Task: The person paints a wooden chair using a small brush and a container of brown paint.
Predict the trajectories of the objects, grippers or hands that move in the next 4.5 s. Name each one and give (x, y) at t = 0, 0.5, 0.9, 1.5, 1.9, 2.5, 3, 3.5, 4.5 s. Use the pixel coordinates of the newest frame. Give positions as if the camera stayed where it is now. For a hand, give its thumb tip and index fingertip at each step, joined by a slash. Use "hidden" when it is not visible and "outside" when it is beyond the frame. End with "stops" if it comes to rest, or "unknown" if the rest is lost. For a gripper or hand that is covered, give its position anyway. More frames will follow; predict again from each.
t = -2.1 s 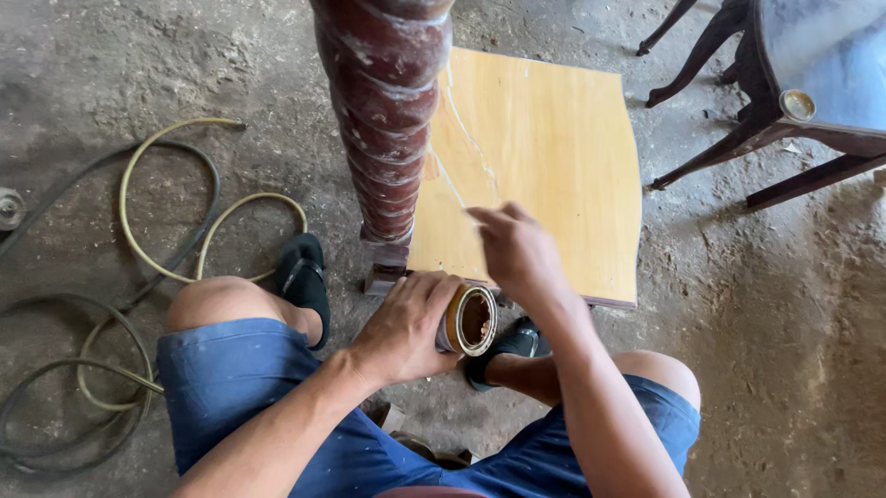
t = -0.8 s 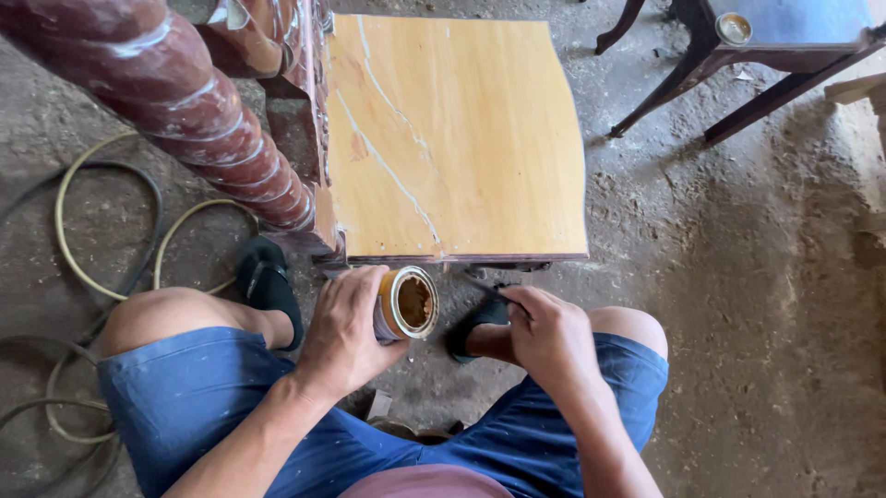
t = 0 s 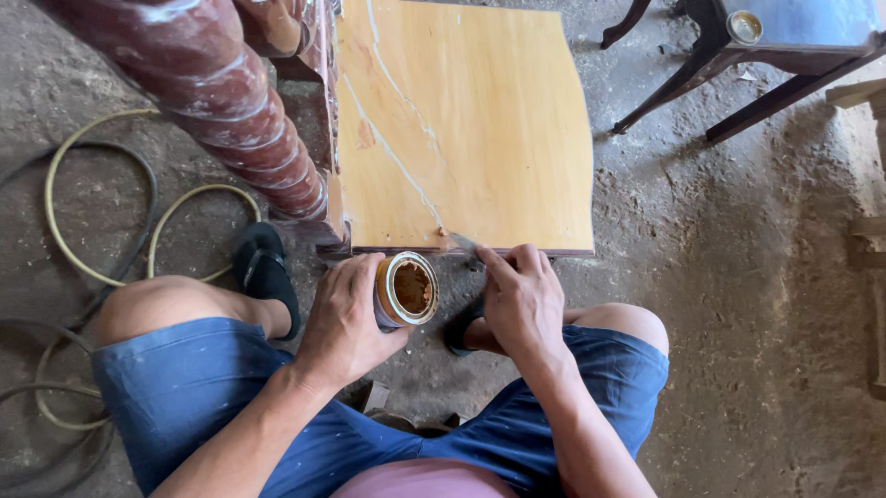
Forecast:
small flat blade-like brush: (471, 246) (458, 244) (451, 252) (466, 252) (471, 237) (466, 252) (472, 242) (457, 225) (455, 219)
right hand: (491, 272)/(481, 249) (477, 272)/(465, 245) (472, 266)/(460, 244) (471, 264)/(464, 247) (490, 257)/(477, 237) (490, 260)/(473, 249) (493, 262)/(479, 248) (478, 242)/(463, 230) (469, 242)/(458, 228)

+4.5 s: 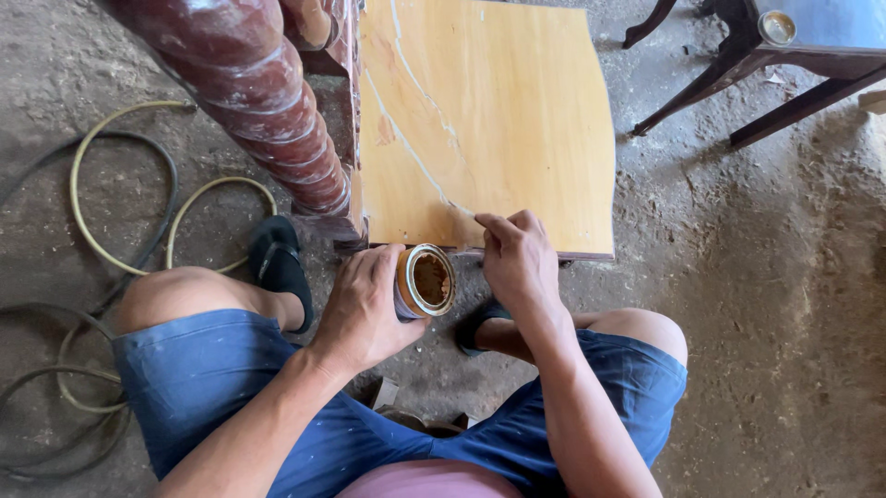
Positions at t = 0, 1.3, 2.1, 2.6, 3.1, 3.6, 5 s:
small flat blade-like brush: (472, 214) (490, 265) (469, 288) (443, 212) (429, 200) (426, 221) (453, 192)
left hand: (422, 312)/(404, 246) (414, 319)/(410, 248) (410, 323)/(405, 252) (409, 312)/(387, 246) stops
right hand: (485, 238)/(475, 224) (528, 290)/(506, 264) (500, 293)/(496, 287) (471, 237)/(455, 213) (462, 220)/(444, 202) (458, 229)/(436, 216) (472, 212)/(455, 202)

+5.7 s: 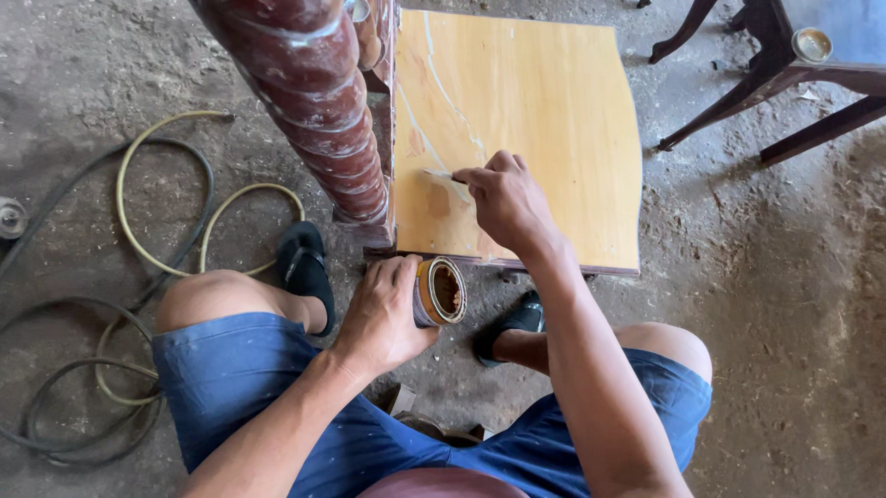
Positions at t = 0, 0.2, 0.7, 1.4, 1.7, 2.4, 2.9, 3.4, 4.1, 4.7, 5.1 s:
small open can of brown paint: (439, 292) (440, 292) (438, 294) (440, 304) (441, 303) (436, 305) (435, 313) (419, 317) (435, 312) stops
small flat blade-like brush: (448, 176) (446, 208) (426, 219) (418, 220) (413, 214) (433, 237) (432, 236) (417, 265) (425, 237) (455, 235) (435, 259)
left hand: (432, 323)/(419, 260) (432, 322)/(419, 261) (431, 323)/(419, 262) (428, 340)/(421, 277) (428, 338)/(421, 271) (422, 337)/(418, 284) (417, 339)/(419, 289) (412, 335)/(415, 289) (416, 341)/(417, 291) (415, 345)/(418, 287) (415, 348)/(419, 296)
right hand: (478, 188)/(457, 180) (478, 214)/(456, 205) (464, 221)/(438, 212) (457, 229)/(425, 215) (459, 213)/(423, 206) (463, 265)/(442, 241) (458, 263)/(436, 235) (432, 306)/(428, 267) (465, 261)/(444, 240) (483, 255)/(465, 245) (462, 290)/(446, 262)

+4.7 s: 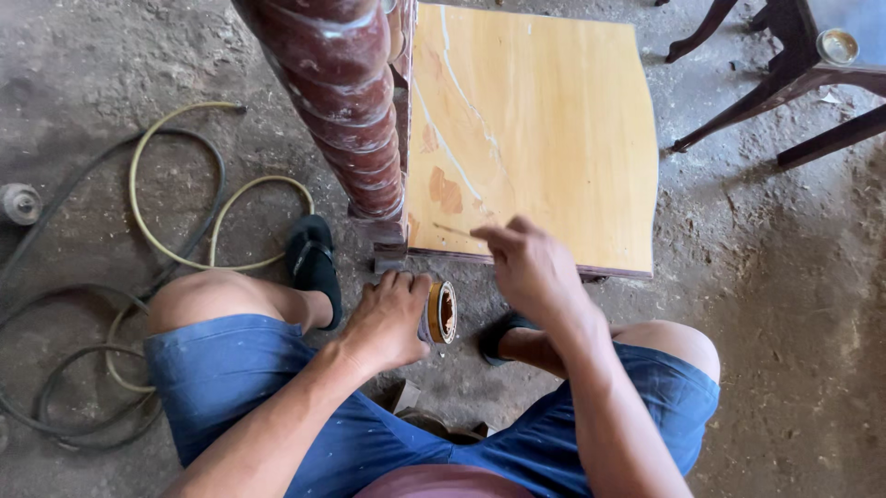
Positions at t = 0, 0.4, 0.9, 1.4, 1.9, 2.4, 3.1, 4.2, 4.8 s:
small open can of brown paint: (439, 311) (439, 313) (439, 314) (438, 313) (449, 325) (436, 300) (437, 306) (439, 308) (468, 387)
small flat blade-like brush: (461, 231) (440, 255) (431, 263) (508, 306) (509, 290) (509, 274) (479, 258) (472, 247) (437, 267)
left hand: (418, 341)/(422, 283) (419, 344)/(423, 291) (418, 342)/(424, 289) (420, 345)/(425, 280) (432, 354)/(444, 285) (428, 334)/(417, 267) (429, 339)/(420, 275) (423, 341)/(420, 273) (473, 421)/(450, 346)
right hand: (489, 252)/(470, 241) (467, 286)/(451, 258) (463, 283)/(449, 261) (531, 332)/(519, 306) (468, 352)/(457, 326) (534, 305)/(528, 281) (499, 291)/(485, 260) (487, 277)/(474, 253) (469, 289)/(453, 268)

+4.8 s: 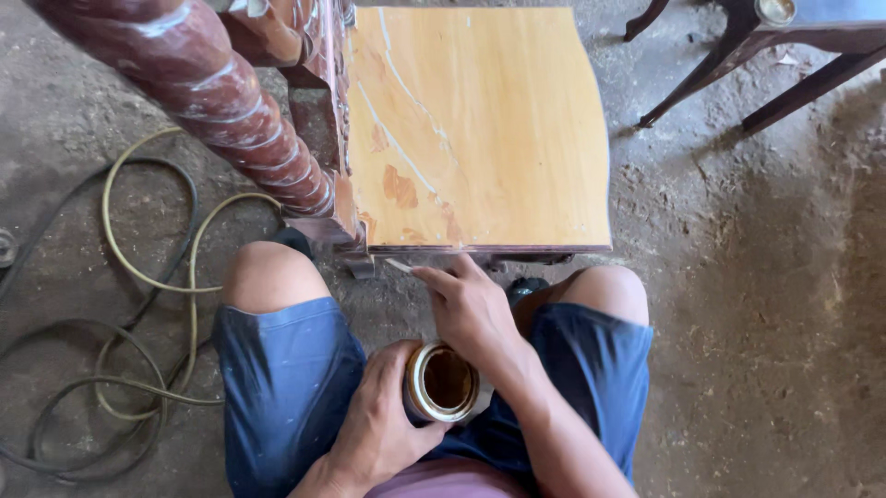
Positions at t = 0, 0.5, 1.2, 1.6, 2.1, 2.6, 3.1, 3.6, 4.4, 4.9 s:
small open can of brown paint: (440, 383) (416, 393) (399, 292) (401, 289) (407, 296) (411, 298) (408, 298) (406, 298) (406, 301) (408, 309)
small flat blade-like brush: (407, 268) (469, 274) (496, 258) (478, 255) (486, 246) (470, 265) (501, 236) (514, 237) hidden hidden
left hand: (449, 416)/(420, 344) (433, 435)/(401, 356) (407, 329)/(380, 263) (409, 320)/(382, 261) (410, 324)/(387, 267) (413, 325)/(392, 268) (413, 327)/(393, 269) (412, 327)/(394, 268) (411, 326)/(394, 268) (399, 335)/(402, 272)
right hand: (439, 288)/(422, 268) (500, 295)/(485, 271) (521, 281)/(510, 260) (500, 276)/(487, 255) (502, 272)/(488, 254) (500, 271)/(486, 254) (518, 263)/(505, 243) (531, 261)/(517, 240) (506, 288)/(494, 268) (433, 334)/(425, 311)

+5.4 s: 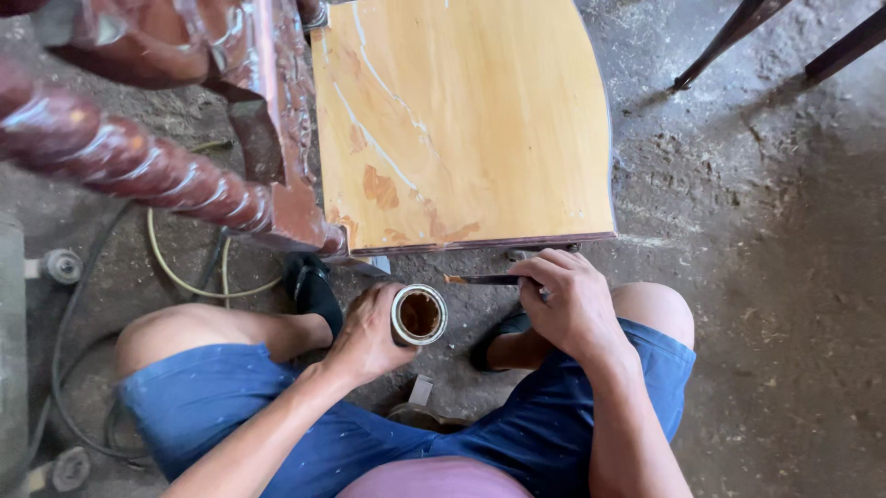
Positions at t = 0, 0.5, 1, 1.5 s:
small open can of brown paint: (417, 315) (423, 296) (418, 309) (436, 298)
small flat blade-like brush: (487, 279) (478, 294) (469, 300) (492, 227)
left hand: (418, 339)/(407, 286) (426, 318)/(419, 272) (402, 330)/(396, 296) (324, 236)/(274, 209)
right hand: (522, 283)/(514, 271) (507, 303)/(502, 289) (501, 308)/(498, 295) (522, 238)/(522, 229)

